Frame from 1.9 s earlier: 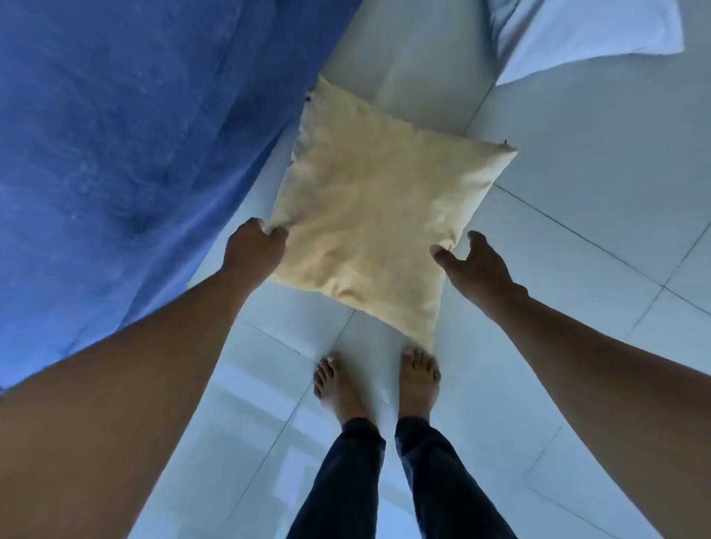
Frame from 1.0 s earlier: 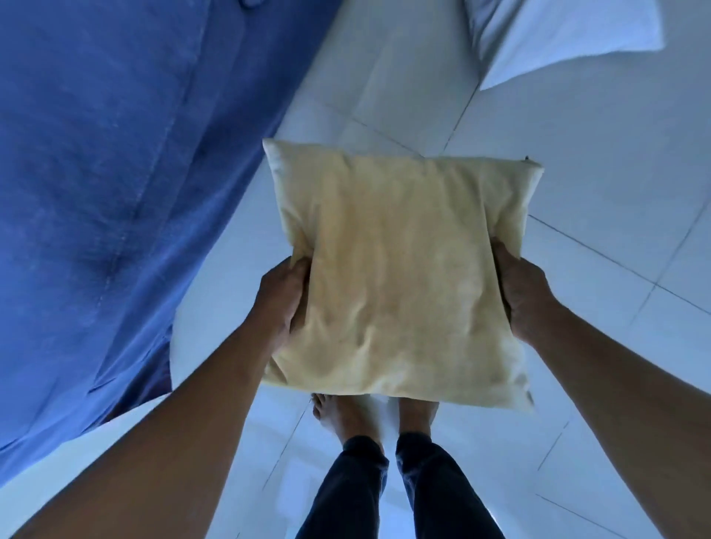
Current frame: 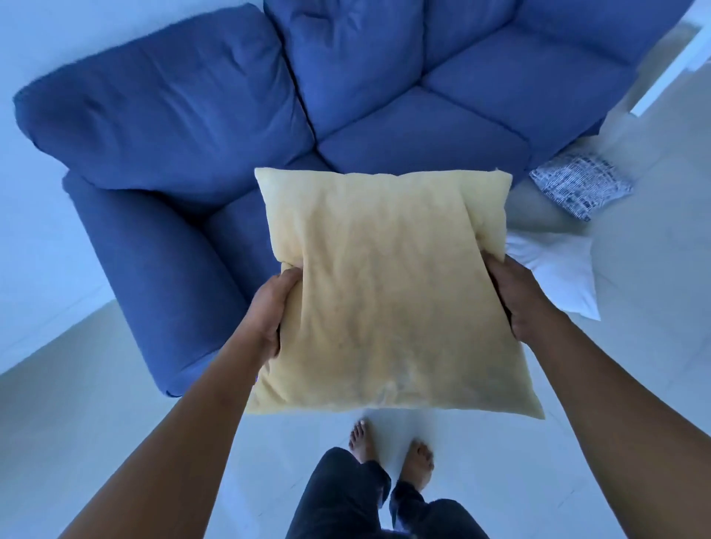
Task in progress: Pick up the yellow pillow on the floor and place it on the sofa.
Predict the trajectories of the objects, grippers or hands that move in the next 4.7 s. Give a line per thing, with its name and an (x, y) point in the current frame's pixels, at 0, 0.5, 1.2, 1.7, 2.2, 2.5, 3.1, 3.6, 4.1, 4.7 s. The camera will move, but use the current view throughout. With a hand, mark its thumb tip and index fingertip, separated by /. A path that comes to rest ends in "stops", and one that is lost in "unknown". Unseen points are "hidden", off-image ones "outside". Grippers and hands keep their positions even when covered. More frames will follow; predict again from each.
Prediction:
yellow pillow: (391, 291) (323, 226) (258, 164) (252, 159) (254, 178) (255, 187) (257, 189) (254, 185) (255, 189) (248, 189)
left hand: (303, 264)/(319, 277) (191, 199)/(220, 214) (144, 168)/(141, 157) (150, 132)/(150, 135) (173, 148)/(164, 148) (179, 155)/(172, 162) (127, 124)/(128, 127) (116, 127)/(115, 129) (108, 122)/(111, 132) (162, 129)/(168, 138)
right hand: (469, 247)/(461, 253) (365, 138)/(366, 163) (254, 47)/(268, 67) (258, 35)/(264, 49) (256, 73)/(262, 81) (244, 93)/(255, 101) (241, 43)/(252, 52) (245, 44)/(258, 53) (249, 38)/(264, 56) (270, 60)/(276, 72)

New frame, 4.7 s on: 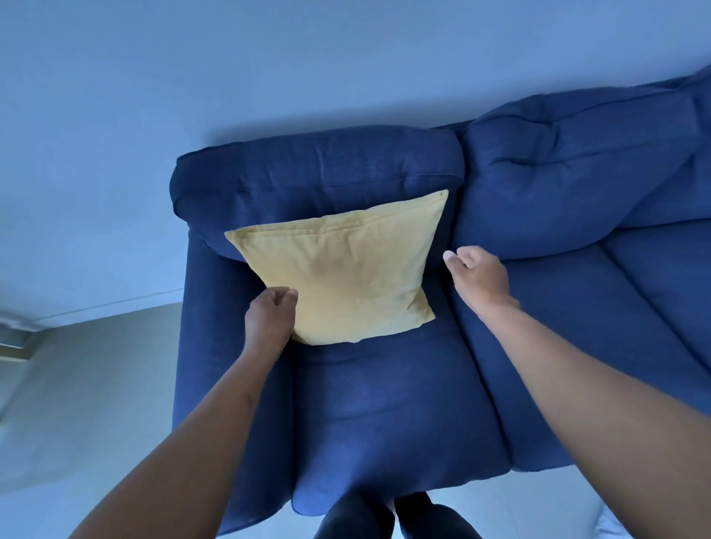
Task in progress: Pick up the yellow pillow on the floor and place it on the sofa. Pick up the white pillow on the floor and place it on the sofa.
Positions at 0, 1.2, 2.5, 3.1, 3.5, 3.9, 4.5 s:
white pillow: (609, 525) (609, 525) (609, 525) (609, 525) (634, 531) outside outside
left hand: (289, 291)/(292, 292) outside outside (687, 515)/(653, 493) (677, 522)/(629, 507) outside/(690, 519) outside
right hand: (449, 254)/(448, 262) outside outside outside outside outside outside

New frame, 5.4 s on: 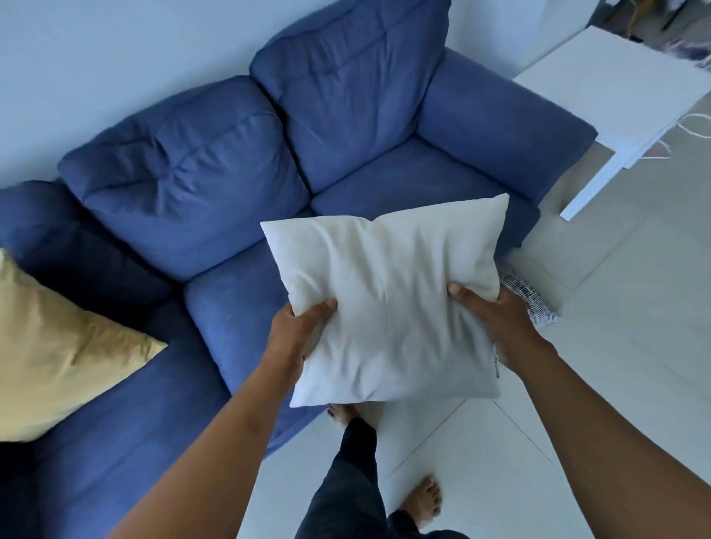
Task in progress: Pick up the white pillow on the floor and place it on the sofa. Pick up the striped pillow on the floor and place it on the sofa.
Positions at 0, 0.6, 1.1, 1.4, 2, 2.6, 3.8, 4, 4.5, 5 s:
white pillow: (392, 304) (290, 269) (260, 253) (246, 230) (246, 229) (244, 236) (236, 246) stops
left hand: (337, 302)/(326, 295) (216, 256)/(211, 259) (189, 246)/(181, 244) (184, 229)/(170, 228) (164, 216)/(156, 221) (138, 222)/(138, 222) (141, 240)/(142, 244) (191, 228)/(196, 234) (359, 203)/(356, 193) (514, 246)/(500, 229)
right hand: (449, 289)/(457, 281) (297, 223)/(310, 216) (258, 204)/(270, 194) (254, 188)/(262, 175) (249, 165)/(256, 155) (249, 139)/(268, 152) (262, 141)/(268, 148) (293, 159)/(305, 167) (427, 212)/(454, 199) (574, 278)/(605, 275)

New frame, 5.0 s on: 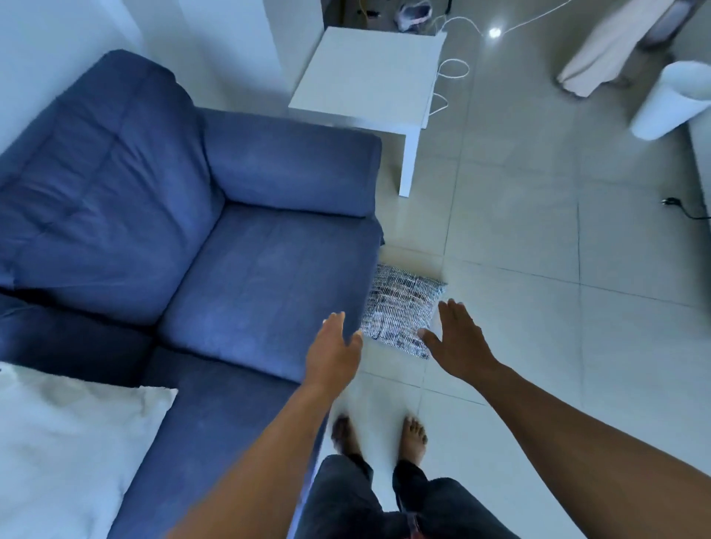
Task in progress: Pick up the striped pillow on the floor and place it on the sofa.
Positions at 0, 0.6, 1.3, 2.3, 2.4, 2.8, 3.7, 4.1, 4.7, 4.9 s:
black and white striped pillow: (398, 309) (398, 309) (398, 309) (432, 286) (437, 276) (437, 228) (302, 189) (209, 192) (147, 188) (144, 193)
left hand: (356, 331)/(338, 311) (396, 267)/(381, 254) (394, 278)/(382, 275) (406, 276)/(405, 281) (410, 266)/(408, 271) (396, 223)/(395, 226) (244, 220)/(242, 221) (166, 238)/(159, 233) (108, 231)/(101, 230) (112, 235)/(102, 232)
right hand: (422, 328)/(444, 301) (443, 267)/(465, 253) (426, 288)/(440, 284) (454, 269)/(458, 284) (462, 259)/(466, 275) (478, 198)/(478, 226) (317, 143)/(321, 142) (224, 149)/(230, 145) (152, 146)/(161, 147) (159, 159)/(160, 154)

